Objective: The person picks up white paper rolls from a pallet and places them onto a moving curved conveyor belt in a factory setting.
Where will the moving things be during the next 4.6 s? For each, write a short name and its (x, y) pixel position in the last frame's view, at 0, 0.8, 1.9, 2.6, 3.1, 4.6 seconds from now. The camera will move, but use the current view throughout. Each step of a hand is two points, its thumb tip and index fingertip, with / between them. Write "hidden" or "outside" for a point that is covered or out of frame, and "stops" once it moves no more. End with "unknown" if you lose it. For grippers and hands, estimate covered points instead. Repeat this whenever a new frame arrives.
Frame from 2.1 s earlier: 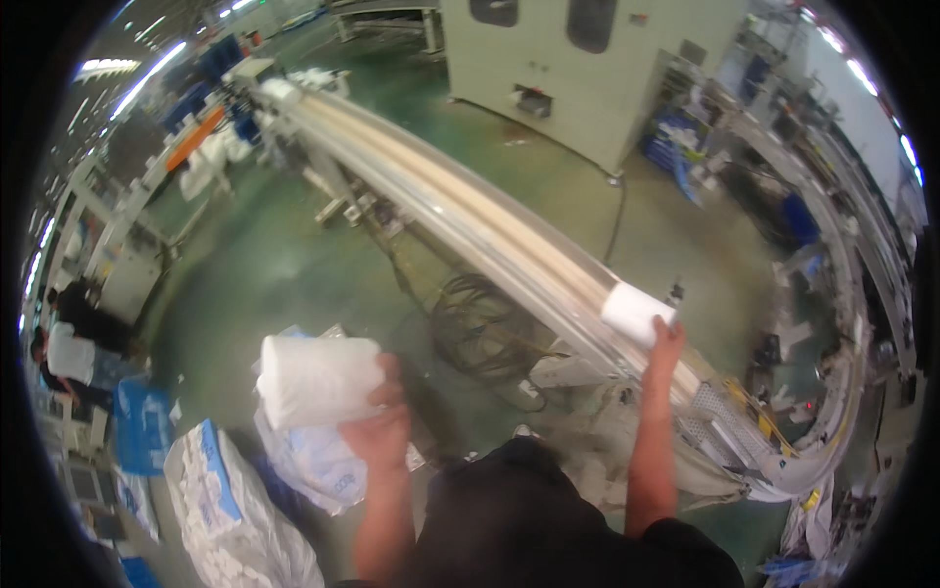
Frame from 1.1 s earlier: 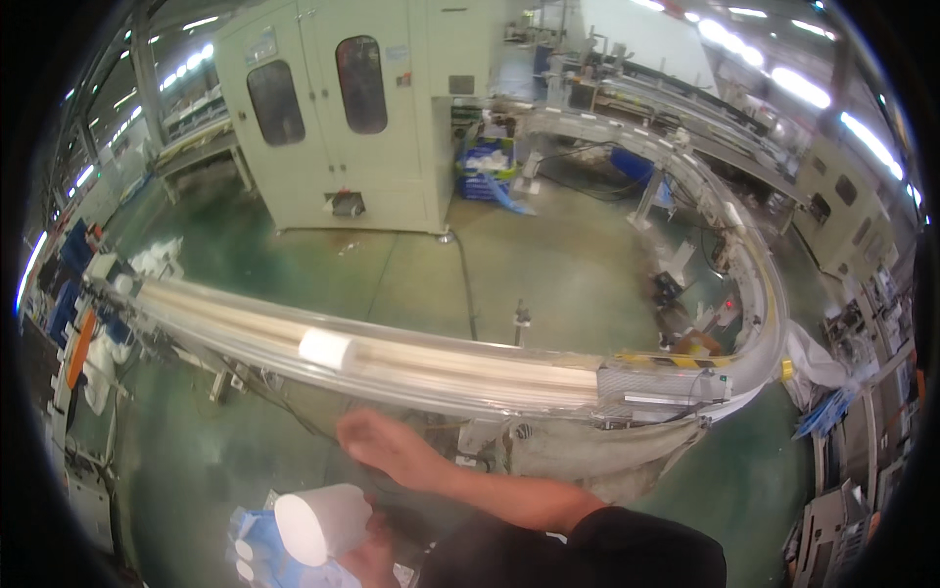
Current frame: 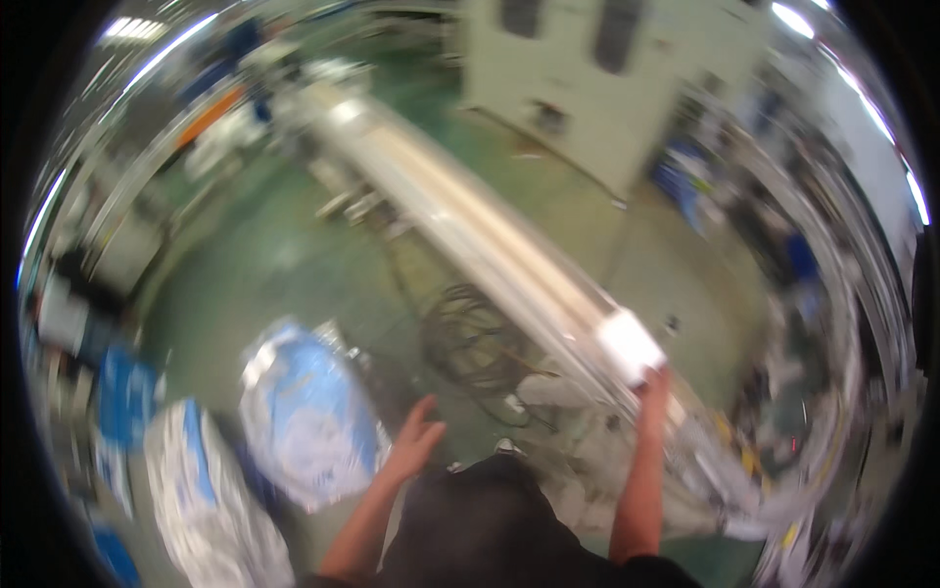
white paper roll: (629, 345) (481, 265) (481, 265) (481, 265) hidden hidden
white paper roll: (254, 373) (254, 373) (292, 433) (350, 359) (366, 451) (264, 381)
white paper roll: (266, 356) (266, 356) (294, 362) (433, 346) (470, 375) (614, 370)
left hand: (442, 426)/(431, 399) (304, 425)/(280, 420) (299, 456)/(282, 457) (341, 398)/(307, 380) (376, 460)/(343, 454) (266, 419)/(235, 379)
right hand: (650, 372)/(654, 361) (384, 385)/(391, 355) (325, 371)/(330, 344) (488, 373)/(474, 315) (500, 368)/(506, 341) (459, 406)/(458, 397)

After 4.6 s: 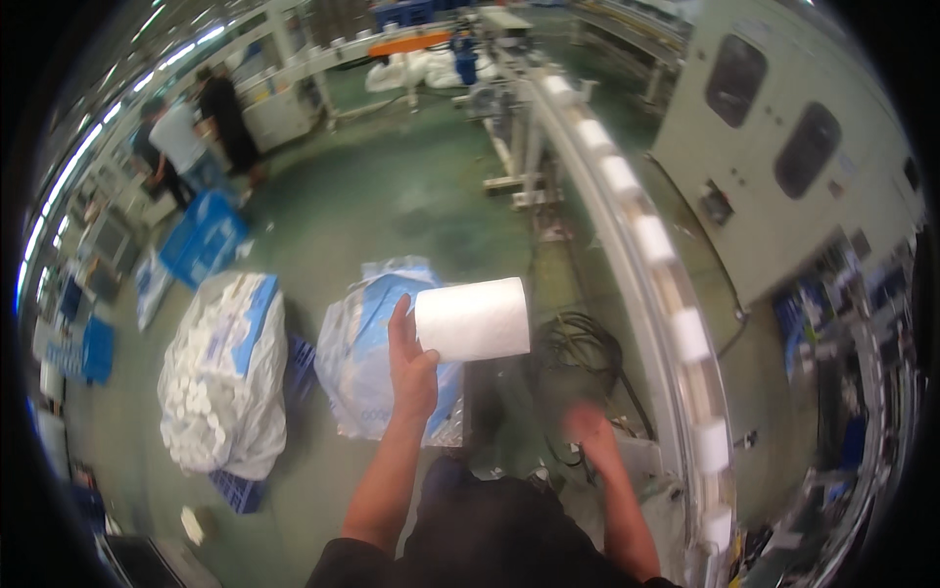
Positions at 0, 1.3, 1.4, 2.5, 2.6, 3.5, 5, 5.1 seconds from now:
white paper roll: (472, 319) (603, 410) (605, 415) (754, 477) (754, 478) (694, 380) hidden hidden
empty blue and white plastic bag: (379, 357) (379, 357) (379, 357) (379, 357) (379, 357) (395, 357) (456, 500) (432, 501)
left hand: (437, 354)/(408, 299) (561, 379)/(572, 365) (566, 383)/(572, 368) (461, 440)/(457, 420) (453, 443)/(446, 425) (435, 446)/(417, 424) (476, 579)/(498, 564) (437, 584)/(469, 567)
right hand: (573, 421)/(573, 413) (608, 461)/(645, 423) (608, 462)/(647, 426) (753, 500)/(753, 497) (752, 500)/(750, 490) (666, 409)/(679, 391) (441, 525)/(445, 500) (425, 525)/(430, 504)

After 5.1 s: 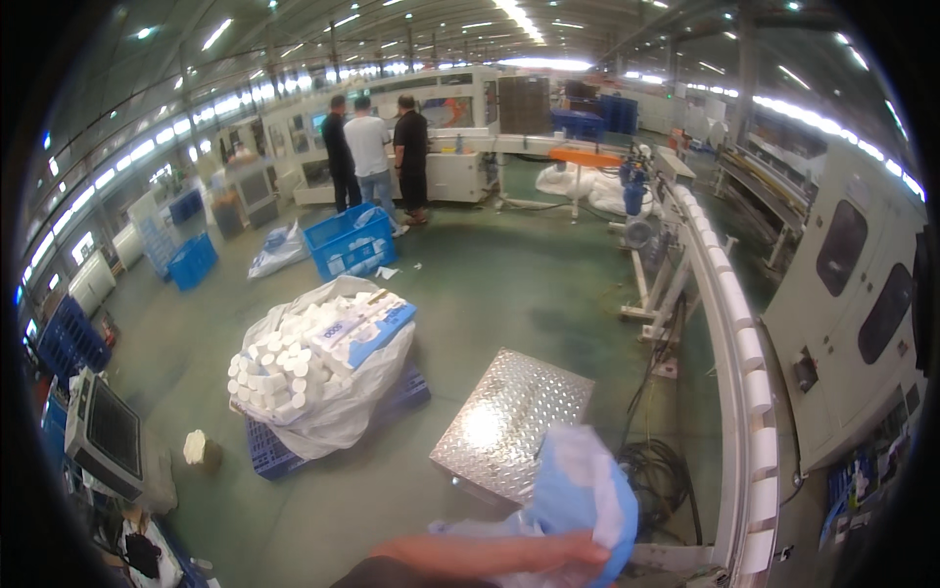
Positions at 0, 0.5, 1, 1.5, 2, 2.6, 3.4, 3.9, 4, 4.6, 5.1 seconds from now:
empty blue and white plastic bag: (570, 503) (482, 495) outside hidden hidden outside hidden hidden hidden hidden hidden
left hand: (589, 545)/(603, 547) (453, 481)/(455, 477) (504, 584)/(514, 577) outside outside outside outside (349, 564)/(341, 557) (340, 554)/(334, 547) (305, 471)/(299, 472) (272, 441)/(264, 443)
right hand: (526, 536)/(534, 523) (523, 477)/(515, 490) outside outside outside outside outside (477, 569)/(482, 568) (486, 569)/(488, 571) (447, 451)/(447, 455) (386, 358)/(388, 360)

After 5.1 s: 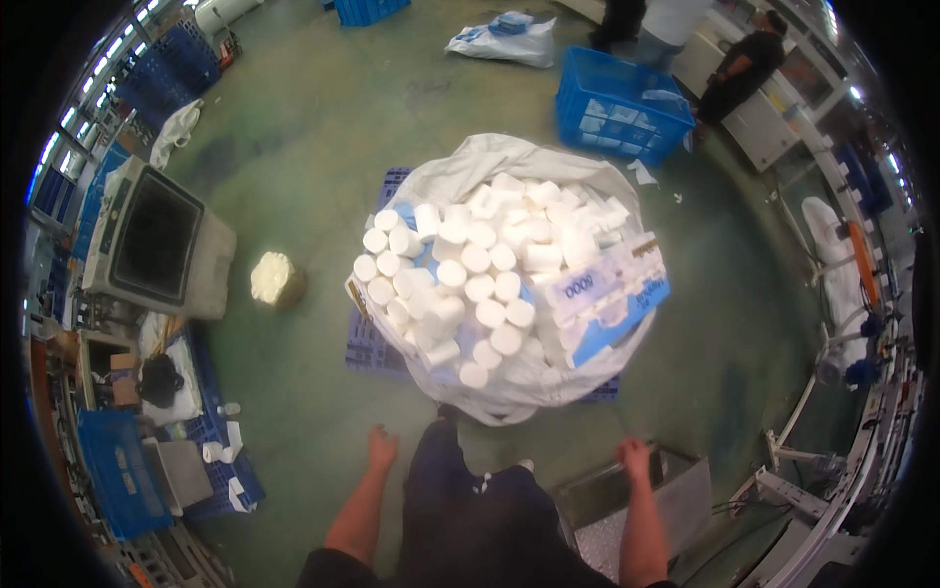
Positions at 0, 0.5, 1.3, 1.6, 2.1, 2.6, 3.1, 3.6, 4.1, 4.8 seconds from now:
white paper roll: (455, 225) (455, 225) (437, 203) (408, 262) (420, 264) stops
left hand: (396, 437)/(380, 425) (395, 370)/(383, 366) (402, 362)/(399, 356) (402, 360)/(398, 356) (403, 359)/(397, 357) (395, 360)/(396, 366) (387, 362)/(389, 365) (393, 363)/(388, 361) (350, 318)/(362, 321) (347, 275)/(356, 281)
right hand: (623, 441)/(621, 440) (518, 267)/(530, 255) (435, 205)/(438, 185) (421, 277)/(405, 259) (470, 229)/(475, 223) (470, 233)/(475, 231) (467, 215)/(473, 215) (473, 216)/(480, 214) (534, 379)/(544, 379) (516, 376)/(516, 375)

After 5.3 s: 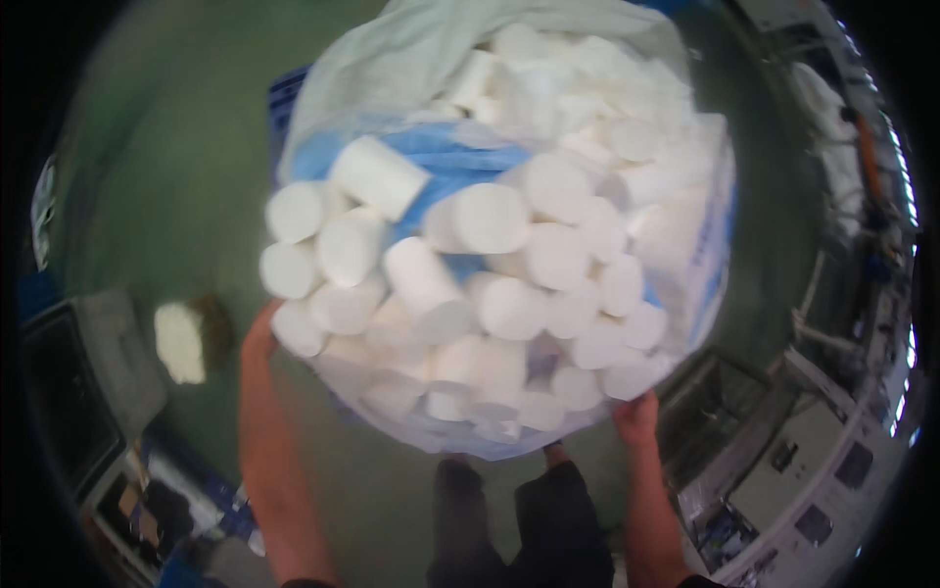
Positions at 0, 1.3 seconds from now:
plastic bag of paper rolls: (458, 294) (512, 349)
left hand: (287, 292)/(300, 289) (246, 349)/(247, 335)
right hand: (644, 378)/(631, 367) (676, 421)/(670, 418)

